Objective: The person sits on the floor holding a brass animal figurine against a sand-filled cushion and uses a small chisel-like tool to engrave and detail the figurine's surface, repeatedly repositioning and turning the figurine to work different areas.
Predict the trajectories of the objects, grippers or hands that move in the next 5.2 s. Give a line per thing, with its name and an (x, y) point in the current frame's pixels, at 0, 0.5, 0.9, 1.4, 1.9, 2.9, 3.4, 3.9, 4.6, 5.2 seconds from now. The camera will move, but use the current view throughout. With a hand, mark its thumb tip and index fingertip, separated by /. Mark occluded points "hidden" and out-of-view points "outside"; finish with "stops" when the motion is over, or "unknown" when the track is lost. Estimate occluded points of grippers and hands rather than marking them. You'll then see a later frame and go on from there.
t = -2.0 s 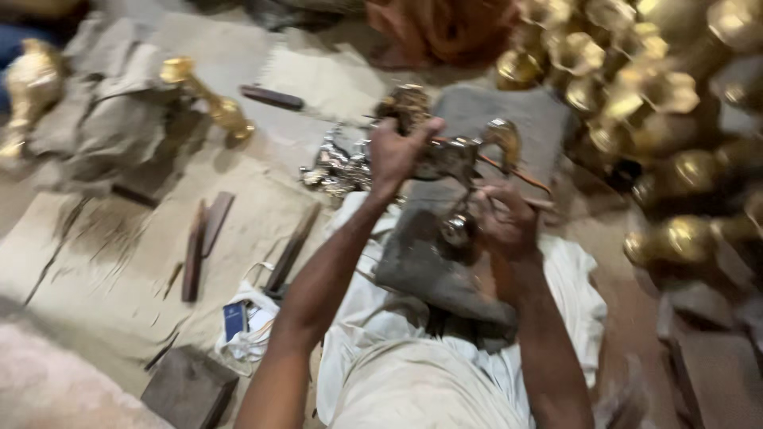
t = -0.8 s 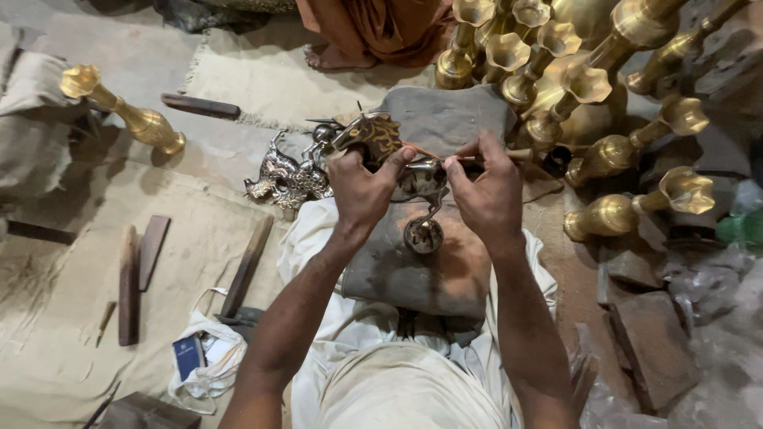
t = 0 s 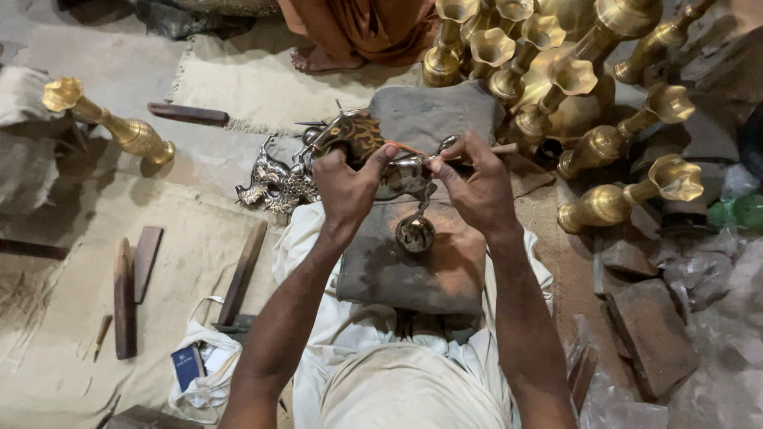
dark metal horse figurine with golden mane: (402, 176) (419, 170) (438, 168) (437, 181) (433, 176) (428, 170) (430, 171) (427, 171) (408, 180) (392, 271)
small wooden-handled engraving chisel: (472, 155) (492, 155) (512, 159) (504, 154) (504, 161) (512, 170) (513, 188) (502, 196) (531, 223) (490, 265)
left hand: (392, 144)/(378, 146) (409, 134)/(392, 142) (429, 133)/(409, 140) (432, 151)/(411, 149) (426, 145)/(409, 149) (418, 133)/(399, 146) (418, 136)/(401, 145) (415, 131)/(399, 144) (366, 187)/(378, 176) (374, 293)/(383, 262)
right hand: (434, 167)/(447, 162) (454, 164)/(464, 158) (475, 156)/(486, 152) (471, 160)/(481, 159) (467, 169)/(476, 166) (471, 166)/(482, 165) (475, 174)/(488, 172) (467, 189)/(478, 187) (501, 216)/(516, 213) (461, 260)/(463, 256)

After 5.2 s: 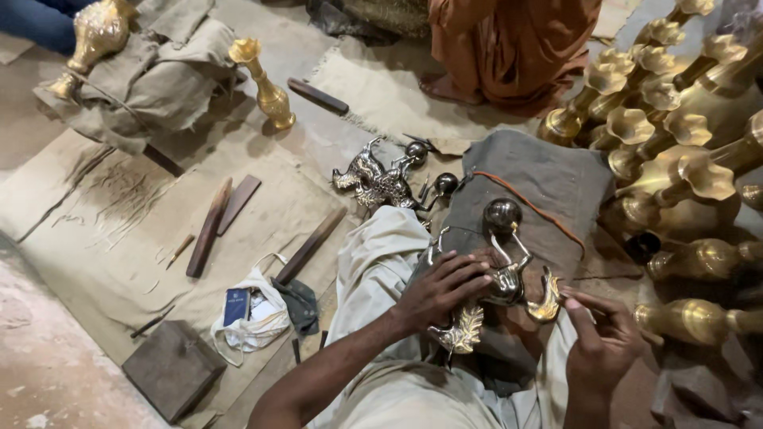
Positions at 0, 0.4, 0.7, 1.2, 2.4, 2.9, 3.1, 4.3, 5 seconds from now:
small wooden-handled engraving chisel: (608, 318) (565, 299) (548, 290) (565, 281) (550, 289) (550, 295) (554, 296) (563, 303) (568, 311)
left hand: (463, 302)/(489, 275) (451, 299)/(478, 277) (458, 302)/(474, 281) (471, 312)/(477, 280) (473, 313)/(474, 274) (477, 320)/(475, 281) (476, 309)/(478, 281) (463, 294)/(478, 270) (462, 293)/(481, 265)
right hand: (574, 303)/(579, 299) (531, 286)/(534, 280) (520, 275)/(524, 273) (536, 269)/(539, 270) (519, 272)/(526, 275) (519, 291)/(526, 291) (521, 291)/(527, 289) (525, 294)/(532, 296) (527, 300)/(536, 303)

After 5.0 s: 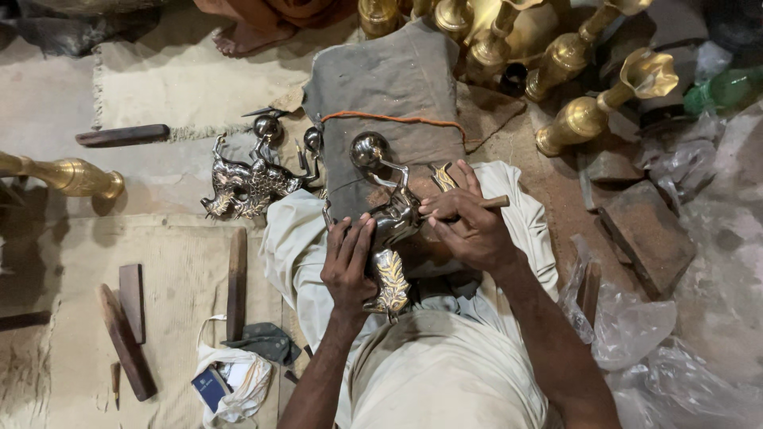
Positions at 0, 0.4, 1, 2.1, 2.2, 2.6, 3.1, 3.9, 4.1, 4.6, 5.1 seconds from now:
dark metal horse figurine with golden mane: (389, 223) (386, 220) (386, 227) (376, 227) (380, 227) (384, 227) (387, 228) (393, 221) (388, 218) (384, 211) (382, 200)
small wooden-handled engraving chisel: (467, 207) (468, 204) (441, 187) (432, 185) (436, 187) (441, 187) (458, 198) (469, 193) (468, 189) (464, 180) (460, 174)
left hand: (375, 252)/(370, 219) (369, 249)/(366, 213) (372, 252)/(372, 227) (366, 254)/(363, 227) (367, 260)/(366, 230) (369, 261)/(371, 228) (371, 260)/(372, 225) (380, 241)/(366, 210) (376, 237)/(362, 204) (374, 230)/(356, 197) (386, 222)/(357, 187)
right hand: (429, 220)/(437, 220) (431, 216)/(438, 214) (411, 199)/(420, 195) (406, 205)/(416, 198) (410, 207)/(420, 201) (414, 211)/(419, 203) (424, 217)/(432, 213) (432, 214)/(441, 208) (428, 213)/(437, 207) (426, 205)/(431, 199) (431, 200)/(437, 194)

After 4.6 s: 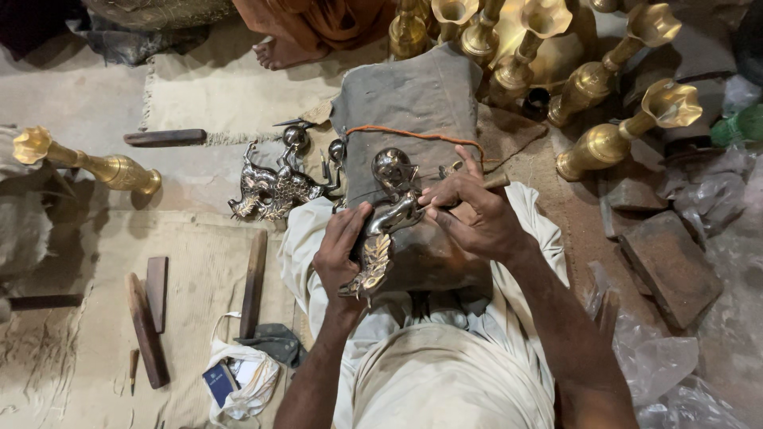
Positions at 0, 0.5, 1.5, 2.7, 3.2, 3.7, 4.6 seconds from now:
dark metal horse figurine with golden mane: (390, 218) (388, 207) (364, 210) (364, 194) (365, 194) (365, 195) (369, 185)
small wooden-handled engraving chisel: (467, 193) (464, 187) (403, 264) (415, 170) (416, 172) (416, 172) (417, 162)
left hand: (380, 236)/(365, 203) (391, 228)/(366, 193) (323, 210)/(320, 181) (342, 197)/(330, 179) (346, 202)/(330, 180) (347, 204)/(329, 182) (354, 195)/(349, 182)
right hand: (429, 215)/(434, 209) (435, 210)/(440, 205) (376, 279)/(382, 269) (387, 162)/(393, 158) (388, 155)/(398, 154) (390, 157)/(398, 155) (393, 146)/(399, 145)

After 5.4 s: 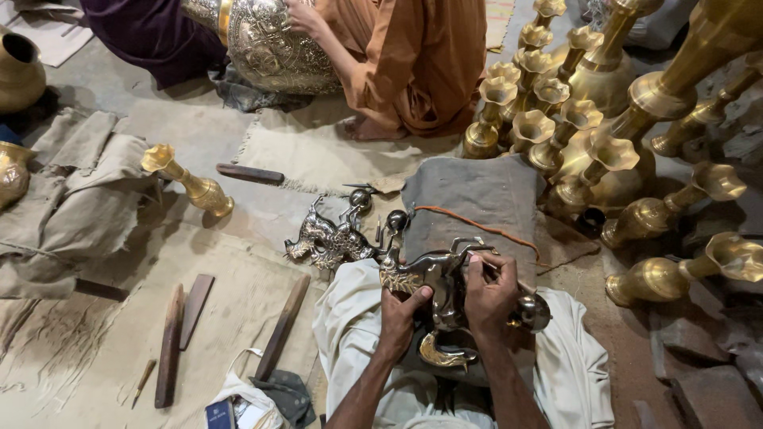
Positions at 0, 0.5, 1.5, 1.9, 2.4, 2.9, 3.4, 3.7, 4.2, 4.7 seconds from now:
small wooden-handled engraving chisel: (496, 272) (497, 272) (500, 280) (500, 282) (502, 286) (499, 287) (498, 288) stops
right hand: (475, 254)/(483, 254) (476, 252)/(485, 252) (479, 259)/(485, 260) (475, 266)/(482, 267) (476, 272)/(483, 272) (474, 275)/(480, 275) (470, 279)/(477, 278) stops

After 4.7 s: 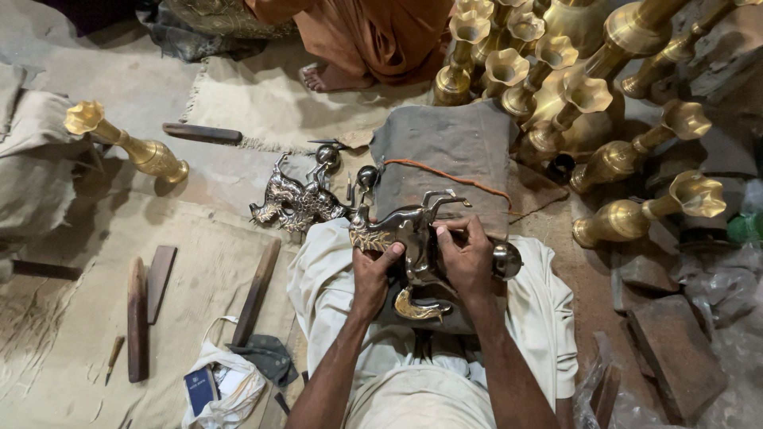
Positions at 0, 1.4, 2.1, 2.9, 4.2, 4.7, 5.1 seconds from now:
small wooden-handled engraving chisel: (465, 234) (469, 247) (477, 266) (482, 285) (468, 231) (470, 234) (474, 239)
right hand: (438, 226)/(445, 225) (445, 247)/(449, 245) (448, 263)/(453, 260) (450, 292)/(454, 288) (437, 218)/(449, 215) (439, 232)/(447, 230) (447, 242)/(455, 238)

